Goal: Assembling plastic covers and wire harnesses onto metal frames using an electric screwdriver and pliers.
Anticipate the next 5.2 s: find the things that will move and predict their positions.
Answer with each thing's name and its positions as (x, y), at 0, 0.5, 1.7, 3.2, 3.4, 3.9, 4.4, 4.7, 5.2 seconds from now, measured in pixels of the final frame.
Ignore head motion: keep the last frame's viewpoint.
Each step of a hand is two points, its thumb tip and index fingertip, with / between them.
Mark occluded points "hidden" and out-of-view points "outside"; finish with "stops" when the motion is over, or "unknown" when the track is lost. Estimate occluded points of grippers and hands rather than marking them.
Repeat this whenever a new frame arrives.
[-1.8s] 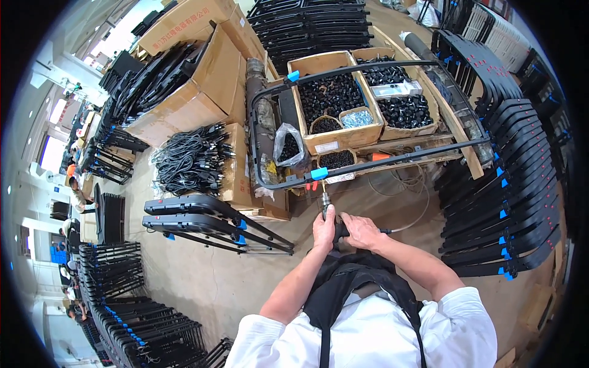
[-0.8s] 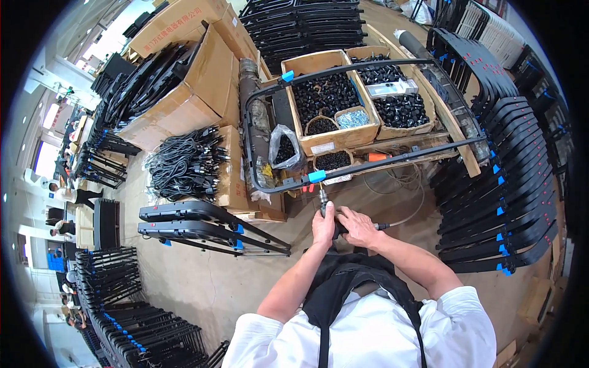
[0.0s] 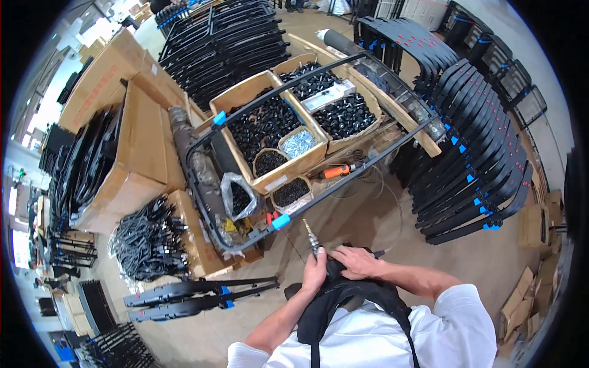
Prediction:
pneumatic screwdriver with air hose: (327, 259) (389, 154) (385, 150) stops
black threaded foot knob: hidden hidden (353, 111) (437, 126) stops
left hand: (321, 249)/(321, 256) (351, 140)/(349, 139) (347, 66)/(347, 67) (358, 55)/(362, 54) stops
right hand: (344, 272)/(332, 256) (389, 176)/(392, 160) (354, 116)/(355, 115) (439, 129)/(438, 122) (438, 129)/(436, 122) (435, 123)/(439, 124) (433, 132)/(443, 131) (442, 134)/(444, 130) (435, 130)/(445, 132)

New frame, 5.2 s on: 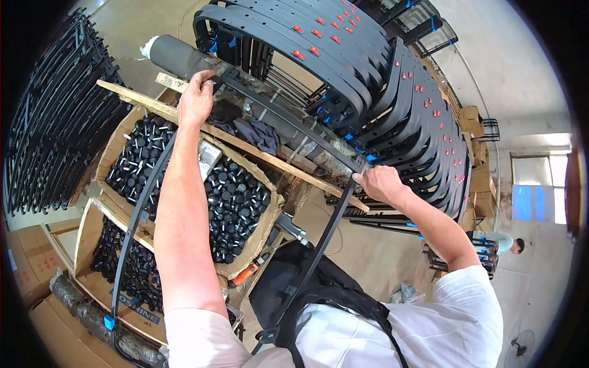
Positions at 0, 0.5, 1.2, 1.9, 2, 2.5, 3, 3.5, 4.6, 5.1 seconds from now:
black threaded foot knob: (359, 178) (359, 177) (359, 177) (366, 175) (368, 170) (369, 174) (368, 178) (367, 173) hidden hidden
black threaded foot knob: hidden hidden hidden hidden hidden hidden hidden (116, 159) (182, 285) (197, 314)
black threaded foot knob: hidden hidden hidden hidden hidden hidden hidden hidden (202, 247) (135, 220)
left hand: (217, 81)/(215, 71) (228, 82)/(201, 61) (214, 79)/(195, 81) (233, 86)/(226, 73) (232, 82)/(225, 74) (173, 110)/(170, 103) (131, 166)/(133, 157) (113, 163)/(113, 158) (183, 289)/(175, 277) (195, 317)/(198, 305)
right hand: (360, 184)/(372, 180) (359, 177)/(374, 186) (356, 176)/(371, 187) (359, 176)/(371, 176) (361, 175)/(373, 176) (365, 178)/(377, 181) (361, 175)/(375, 183) (358, 173)/(371, 177) (226, 259)/(218, 234) (146, 227)/(132, 217)

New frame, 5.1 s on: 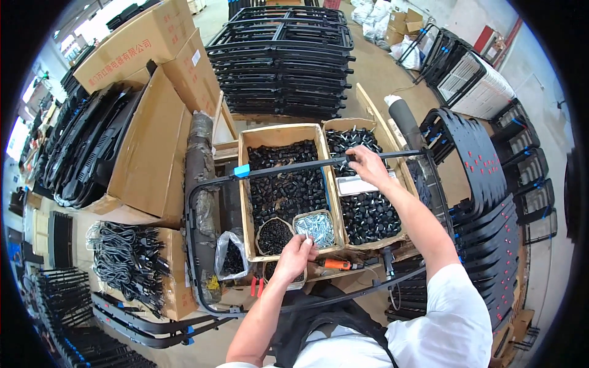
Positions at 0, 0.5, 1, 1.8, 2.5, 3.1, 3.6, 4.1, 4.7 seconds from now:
black threaded foot knob: (306, 239) (317, 278) (338, 290) (366, 294) (364, 288) (368, 290) (374, 289) (369, 292) (370, 293)
black threaded foot knob: (351, 157) (333, 149) (329, 148) (333, 149) (336, 148) (350, 150) (333, 145) (331, 148) (331, 151)
left hand: (308, 237)/(312, 237) (323, 281)/(318, 273) (343, 295)/(340, 283) (366, 302)/(370, 291) (363, 297)/(370, 291) (370, 297)/(370, 285) (377, 294)/(376, 288) (371, 297)/(374, 283) (372, 298)/(371, 288)
right hand: (353, 167)/(350, 155) (332, 155)/(335, 148) (327, 149)/(337, 146) (335, 152)/(333, 149) (330, 149)/(342, 147) (357, 161)/(356, 152) (343, 147)/(343, 143) (333, 148)/(342, 143) (331, 154)/(344, 146)

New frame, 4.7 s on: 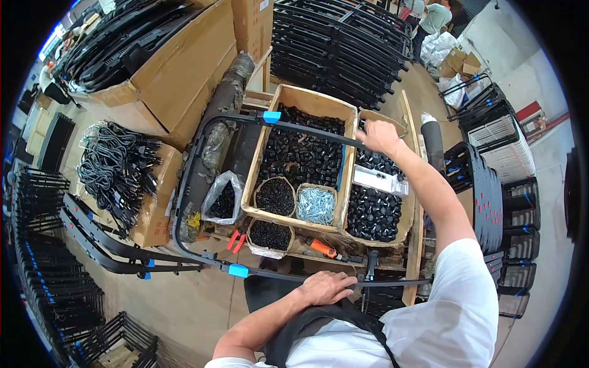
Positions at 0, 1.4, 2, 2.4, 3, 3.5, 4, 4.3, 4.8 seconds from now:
black threaded foot knob: (351, 287) (352, 286) (350, 288) (352, 284) (351, 281) (357, 272) (356, 275) (355, 277) (369, 283)
left hand: (351, 293)/(353, 282) (352, 297)/(353, 274) (353, 295)/(349, 276) (353, 295)/(349, 277) (354, 293)/(349, 275) (355, 287)/(354, 278) (235, 220)/(232, 200) (102, 151)/(104, 150) (115, 142)/(118, 148)
right hand: (360, 138)/(374, 137) (376, 144)/(375, 140) (377, 144)/(378, 141) (376, 149)/(376, 144) (357, 135)/(373, 136) (358, 137)/(364, 131) (348, 247)/(351, 238) (351, 279)/(363, 277) (359, 290)/(372, 277)

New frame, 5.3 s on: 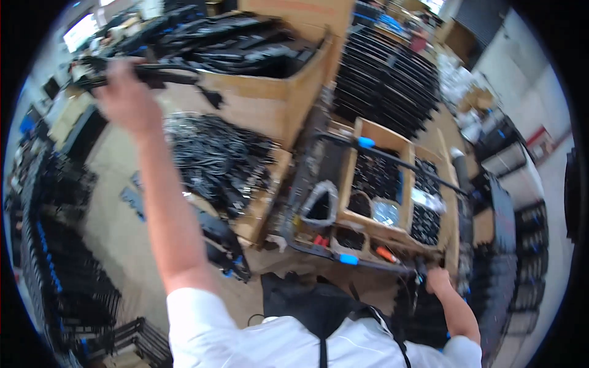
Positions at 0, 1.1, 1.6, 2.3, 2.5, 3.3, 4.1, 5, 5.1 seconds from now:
black power cord with wire leads: (147, 75) (352, 239) (350, 244) (368, 269) (363, 268) (388, 293) (350, 287) (310, 277) (313, 278)
left hand: (125, 75)/(126, 68) (349, 250)/(347, 246) (349, 254)/(351, 254) (376, 279)/(367, 290) (364, 290)/(353, 301) (374, 292)/(367, 266) (336, 273)/(337, 273) (306, 268)/(306, 269) (307, 270)/(308, 272)
right hand: (427, 279)/(428, 275) (420, 272)/(421, 269) (398, 248)/(400, 252) (432, 195)/(427, 193) (432, 191)/(428, 191) (398, 306)/(384, 315) (355, 275)/(348, 285) (318, 269)/(315, 273) (322, 266)/(319, 270)

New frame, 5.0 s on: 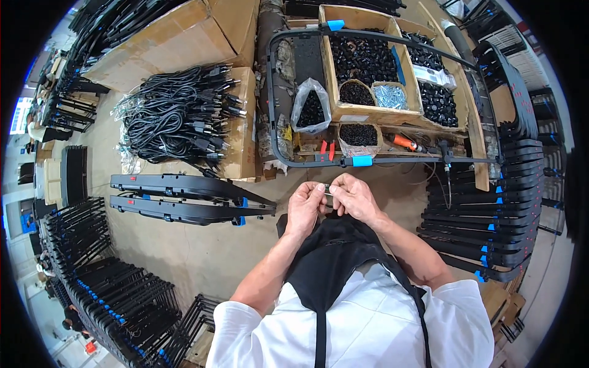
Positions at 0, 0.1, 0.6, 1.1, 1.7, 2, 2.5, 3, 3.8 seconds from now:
black power cord with wire leads: (329, 197) (333, 196) (329, 196) (319, 205) (319, 198) (318, 194) (312, 187) (313, 193) (311, 182)
left hand: (321, 186)/(323, 188) (323, 189)/(325, 191) (312, 190)/(318, 189) (309, 184)/(315, 184) (313, 172)/(317, 177) (309, 174)/(316, 176) (294, 189)/(292, 185) (318, 204)/(321, 207) (308, 206)/(315, 207)
right hand: (334, 185)/(334, 189) (339, 180)/(337, 185) (327, 185)/(327, 191) (316, 207)/(319, 211) (318, 194)/(314, 202) (317, 192)/(312, 201) (312, 184)/(310, 195) (314, 172)/(317, 181) (312, 146)/(315, 153)

